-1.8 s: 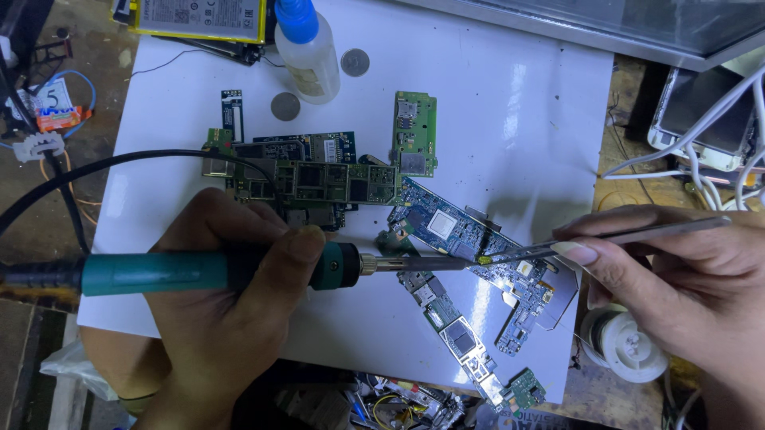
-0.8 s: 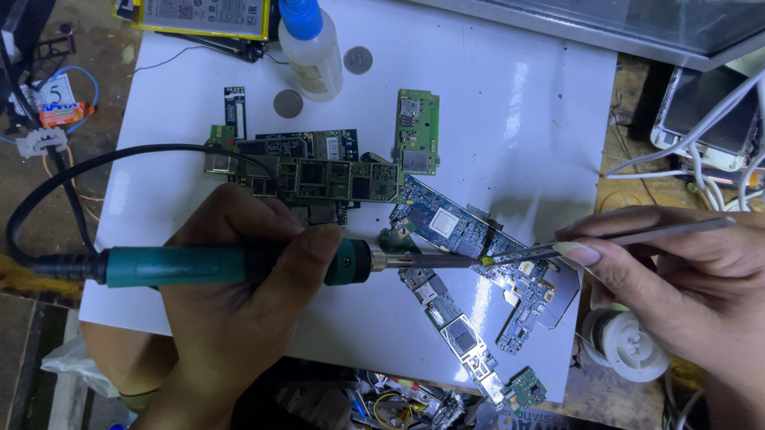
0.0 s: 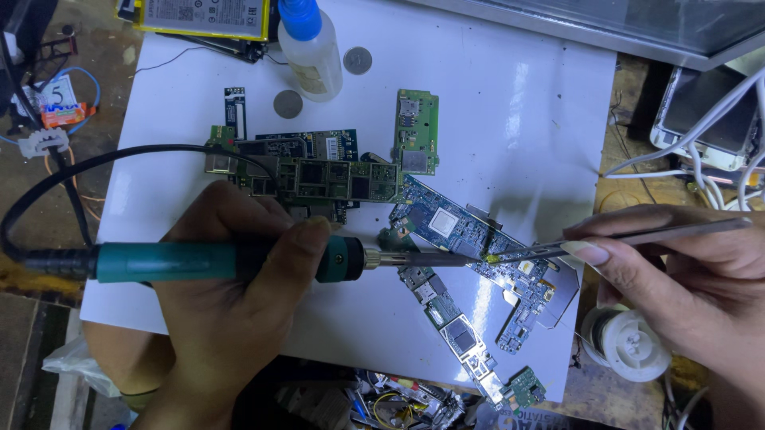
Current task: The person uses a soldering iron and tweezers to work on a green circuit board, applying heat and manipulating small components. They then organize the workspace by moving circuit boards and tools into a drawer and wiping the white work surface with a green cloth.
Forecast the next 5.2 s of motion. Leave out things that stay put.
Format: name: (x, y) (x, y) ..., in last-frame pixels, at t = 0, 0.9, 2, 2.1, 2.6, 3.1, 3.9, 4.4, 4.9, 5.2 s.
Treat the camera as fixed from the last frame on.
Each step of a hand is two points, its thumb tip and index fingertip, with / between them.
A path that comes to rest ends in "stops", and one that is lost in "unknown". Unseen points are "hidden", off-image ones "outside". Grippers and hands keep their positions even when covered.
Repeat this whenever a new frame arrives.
metal tweezers: (622, 240) (649, 235) (613, 247) (613, 245) (618, 245) stops
small yellow component: (491, 258) (530, 208) stops
blue L-shaped circuit board: (486, 245) (486, 245) (486, 238) (485, 237) (488, 237) (487, 234) stops
left hand: (316, 226)/(277, 240) (320, 229)/(280, 236) (324, 230)/(288, 228) (323, 231)/(288, 229) (333, 236)/(291, 229) (330, 240)/(292, 232) (325, 234)/(288, 232) (330, 238)/(298, 240) (338, 248)/(300, 239) (341, 260)/(301, 247)
right hand: (595, 257)/(580, 234) (649, 266)/(610, 250) (594, 259)/(569, 242) (591, 254)/(568, 238) (596, 258)/(574, 237) (593, 254)/(572, 235) stops

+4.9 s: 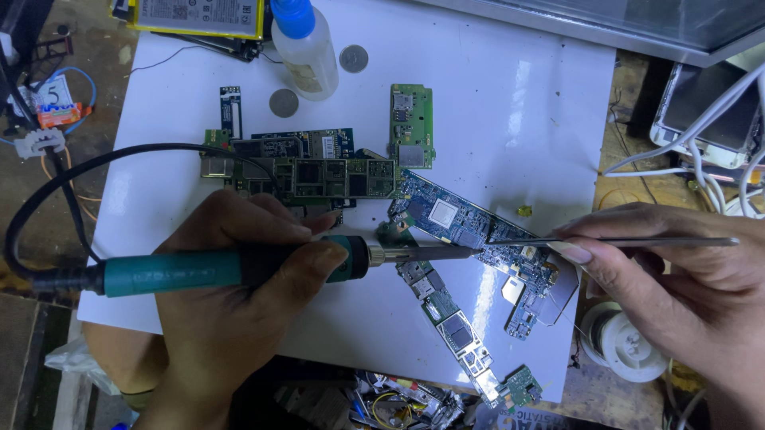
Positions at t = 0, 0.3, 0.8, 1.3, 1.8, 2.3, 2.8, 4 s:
teal soldering iron: (249, 265) (252, 267) (260, 295) (263, 300) (267, 298) (266, 290) (259, 295) (256, 299)
metal tweezers: (614, 242) (616, 240) (620, 239) (624, 240) (630, 233) (633, 237) (634, 239) (630, 253)
blue L-shaped circuit board: (486, 233) (487, 229) (490, 228) (494, 227) (498, 222) (500, 224) (495, 219) (495, 220)
left hand: (334, 248)/(296, 239) (337, 260)/(296, 247) (354, 289)/(303, 247) (350, 307)/(324, 262) (345, 315)/(329, 294) (345, 294)/(326, 261) (340, 305)/(322, 281) (338, 302)/(318, 268)
right hand: (588, 251)/(570, 236) (587, 249)/(572, 235) (593, 249)/(575, 228) (597, 245)/(581, 228) (602, 240)/(590, 222) (602, 245)/(590, 224) (607, 253)/(591, 226) (602, 261)/(580, 234)

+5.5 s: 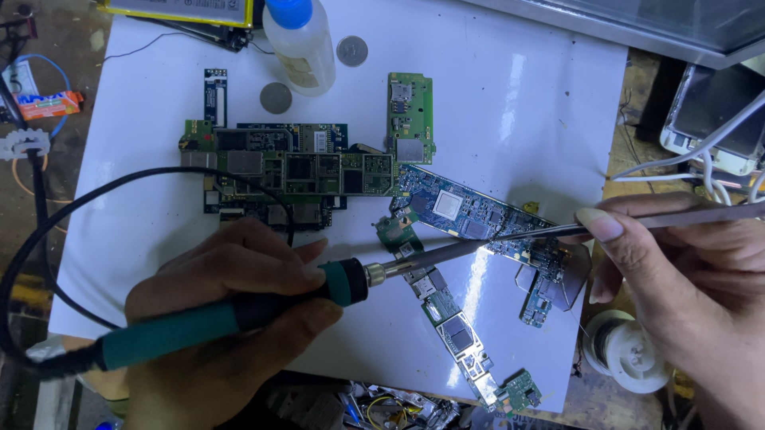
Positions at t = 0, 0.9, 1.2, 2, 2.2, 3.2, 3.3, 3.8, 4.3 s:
teal soldering iron: (244, 313) (234, 210) (252, 193) (280, 149) (279, 179) (312, 140) (313, 138) (304, 134) (303, 136)
metal tweezers: (639, 222) (548, 292) (570, 322) (549, 301) (548, 303) (595, 300) stops
left hand: (331, 306)/(308, 276) (305, 190)/(297, 199) (323, 170)/(312, 189) (343, 136)/(332, 169) (347, 160)/(325, 186) (377, 126)/(350, 161) (379, 124)/(352, 159) (364, 117)/(341, 152) (364, 118)/(345, 154)
right hand: (598, 223)/(589, 215) (565, 321)/(562, 292) (600, 350)/(591, 315) (563, 334)/(561, 288) (557, 335)/(555, 291) (563, 310)/(557, 278) (559, 314)/(553, 278) stops

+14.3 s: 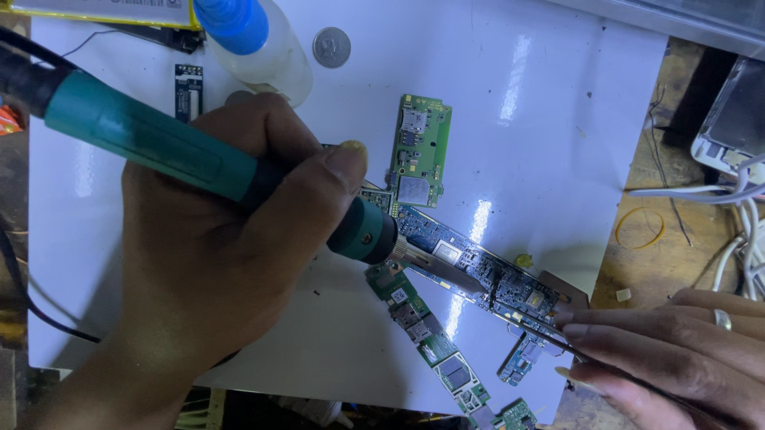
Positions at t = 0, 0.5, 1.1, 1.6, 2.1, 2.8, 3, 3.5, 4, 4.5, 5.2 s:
left hand: (343, 156)/(317, 203) (347, 167)/(322, 209) (350, 166)/(324, 211) (346, 168)/(321, 210) (349, 167)/(324, 209) (350, 166)/(324, 208) (353, 163)/(321, 209) (352, 165)/(325, 209) (349, 168)/(323, 211) (356, 168)/(326, 209) (359, 166)/(322, 212)
right hand: (580, 380)/(581, 330) (582, 380)/(582, 331) (582, 379)/(580, 330) (580, 380)/(582, 329) (577, 379)/(584, 331) (575, 377)/(581, 325) (578, 381)/(582, 331) (578, 379)/(580, 327) (579, 379)/(583, 329) (576, 375)/(585, 329) (577, 364)/(579, 328)

